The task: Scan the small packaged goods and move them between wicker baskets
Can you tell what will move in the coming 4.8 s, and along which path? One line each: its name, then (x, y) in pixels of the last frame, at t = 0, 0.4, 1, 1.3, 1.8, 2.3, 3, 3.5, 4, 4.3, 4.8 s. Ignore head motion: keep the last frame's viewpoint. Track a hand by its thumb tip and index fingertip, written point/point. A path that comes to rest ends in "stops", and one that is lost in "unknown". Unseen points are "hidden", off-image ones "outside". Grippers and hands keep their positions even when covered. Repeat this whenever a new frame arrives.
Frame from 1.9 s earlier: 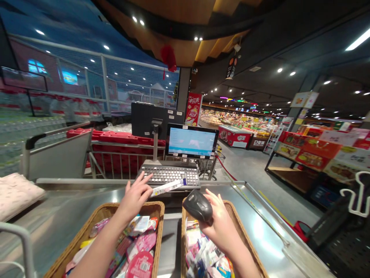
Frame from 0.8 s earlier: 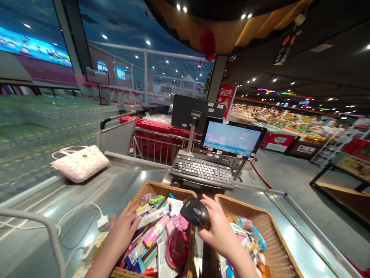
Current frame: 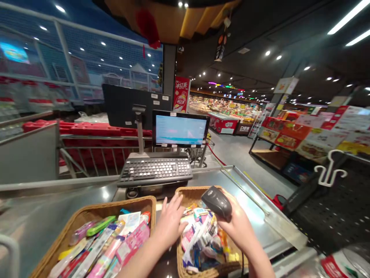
black handheld barcode scanner: (217, 202) (233, 199) (236, 196) (237, 196) (235, 194) (225, 196) (213, 201) (207, 202) (197, 204) (188, 206) (167, 215)
long white toothbrush pack with blue tip: (197, 236) (197, 236) (209, 226) (207, 218) (192, 191) (183, 186) (176, 187) (169, 187) (158, 192) (143, 199) (105, 225)
left hand: (184, 223)/(186, 214) (205, 224)/(209, 223) (211, 234)/(215, 225) (207, 212)/(209, 213) (196, 188)/(195, 193) (186, 186)/(182, 194) (175, 189)/(170, 197) (167, 189)/(164, 197) (154, 193)/(151, 202) (137, 201)/(136, 211) (92, 229)/(95, 239)
right hand: (220, 217)/(214, 198) (235, 211)/(231, 194) (238, 206)/(234, 189) (239, 206)/(235, 190) (237, 205)/(234, 188) (230, 211)/(221, 191) (222, 218)/(209, 196) (215, 219)/(202, 197) (205, 219)/(191, 198) (198, 221)/(183, 200) (178, 230)/(162, 211)

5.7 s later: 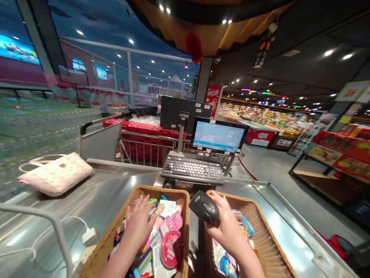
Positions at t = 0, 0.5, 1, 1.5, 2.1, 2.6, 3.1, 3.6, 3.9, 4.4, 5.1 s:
black handheld barcode scanner: (205, 208) (261, 215) (278, 217) (278, 215) (275, 213) (254, 201) (232, 200) (223, 201) (221, 201) (208, 201) (197, 204)
long white toothbrush pack with blue tip: (137, 219) (139, 211) stops
slim white, blue and gold box: hidden hidden hidden hidden (235, 210) (218, 186) (206, 181) (199, 179) (195, 179) (176, 187) (161, 210)
left hand: (155, 214)/(156, 209) (224, 218)/(225, 216) (232, 221)/(231, 216) (232, 222)/(231, 217) (232, 212)/(231, 207) (214, 187)/(214, 182) (200, 183)/(201, 177) (193, 182)/(194, 176) (189, 182)/(190, 176) (168, 192)/(170, 185) (154, 216)/(156, 211)
right hand: (213, 223)/(201, 204) (265, 230)/(257, 209) (284, 233)/(277, 211) (283, 228)/(278, 208) (278, 226)/(273, 206) (259, 216)/(251, 196) (239, 216)/(228, 196) (233, 218)/(219, 195) (231, 218)/(217, 196) (218, 217)/(206, 198) (206, 220)/(193, 201)

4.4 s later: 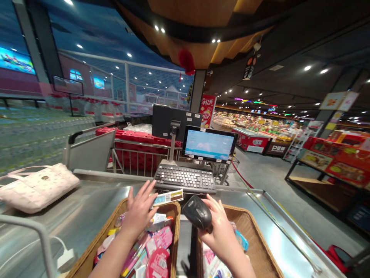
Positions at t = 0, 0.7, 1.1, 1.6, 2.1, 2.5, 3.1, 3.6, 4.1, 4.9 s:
black handheld barcode scanner: (197, 213) (184, 217) (197, 219) (255, 228) (270, 226) (270, 224) (262, 219) (239, 210) (209, 211) (193, 216)
slim white, blue and gold box: (166, 198) (150, 225) (153, 223) stops
pink carded packet: hidden hidden hidden (225, 244) (225, 244) (226, 241) (227, 202) (211, 181) (189, 177) (175, 178)
left hand: (155, 205)/(158, 197) (140, 233)/(143, 227) (157, 225)/(158, 214) (222, 238)/(225, 230) (229, 240)/(233, 239) (229, 229)/(233, 227) (220, 195)/(220, 201) (200, 180)/(201, 186) (176, 180)/(177, 184) (160, 182)/(162, 186)
right hand: (206, 230)/(194, 210) (193, 235)/(180, 214) (205, 238)/(195, 215) (257, 243)/(252, 220) (275, 242)/(268, 219) (273, 239)/(268, 216) (265, 234)/(262, 210) (242, 226)/(236, 205) (217, 229)/(207, 205) (204, 239)/(191, 211)

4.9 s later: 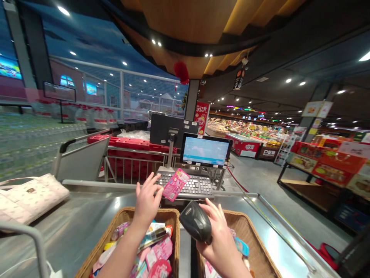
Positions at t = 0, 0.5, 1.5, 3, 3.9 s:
black handheld barcode scanner: (195, 221) (189, 225) (179, 231) (288, 237) (284, 232)
pink carded packet: (175, 185) (166, 193) (155, 253) (156, 247) (156, 247)
left hand: (162, 188)/(163, 193) (151, 198)/(152, 204) (136, 248)/(138, 257) (236, 251)/(236, 248) (231, 251)/(235, 246)
right hand: (207, 243)/(194, 216) (198, 245)/(186, 220) (188, 250)/(177, 227) (294, 255)/(286, 230) (287, 247)/(282, 225)

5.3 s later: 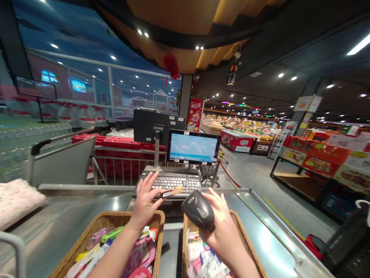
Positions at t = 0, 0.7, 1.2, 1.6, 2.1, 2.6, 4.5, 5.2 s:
black handheld barcode scanner: (198, 209) (171, 221) (167, 224) (161, 229) (143, 245) (142, 254) (244, 228) (222, 222)
small tan stick with barcode label: (172, 192) (152, 196) (149, 198) (140, 208) (106, 246) (100, 267) hidden hidden
small white and blue packet: hidden hidden hidden hidden hidden hidden (214, 240) (184, 204)
left hand: (161, 195)/(165, 193) (139, 202)/(144, 198) (135, 204)/(141, 201) (128, 215)/(131, 212) (97, 257)/(96, 255) outside/(100, 267) (214, 249)/(215, 252) (176, 197)/(178, 188)
right hand: (206, 227)/(195, 203) (183, 240)/(170, 215) (179, 243)/(165, 217) (174, 250)/(159, 225) (150, 265)/(140, 238) (150, 273)/(138, 248) (249, 245)/(241, 221) (229, 242)/(217, 217)

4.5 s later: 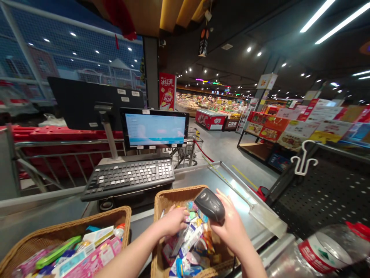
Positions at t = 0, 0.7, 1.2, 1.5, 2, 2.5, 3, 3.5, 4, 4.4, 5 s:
black handheld barcode scanner: (210, 205) (186, 208) (164, 216) (160, 222) (154, 228) (151, 233) (150, 237) (139, 242) (114, 258) (85, 276) (147, 234)
small white and blue packet: (186, 219) (146, 198) (136, 207) (132, 207) (111, 208) (111, 213) (112, 216) (91, 231) (73, 244) (61, 264) hidden
left hand: (186, 227)/(187, 229) (134, 193)/(139, 181) (124, 202)/(129, 193) (124, 203)/(129, 194) (107, 194)/(118, 192) (104, 196)/(117, 192) (103, 197)/(117, 194) (81, 213)/(99, 205) (53, 237)/(69, 222) (22, 264)/(40, 254) (82, 239)/(84, 223)
right hand: (214, 220)/(207, 199) (193, 226)/(181, 204) (176, 236)/(159, 212) (173, 239)/(156, 216) (170, 248)/(149, 222) (168, 255)/(145, 226) (166, 260)/(143, 233) (156, 264)/(133, 235) outside/(107, 252) outside/(77, 268) (156, 255)/(141, 233)

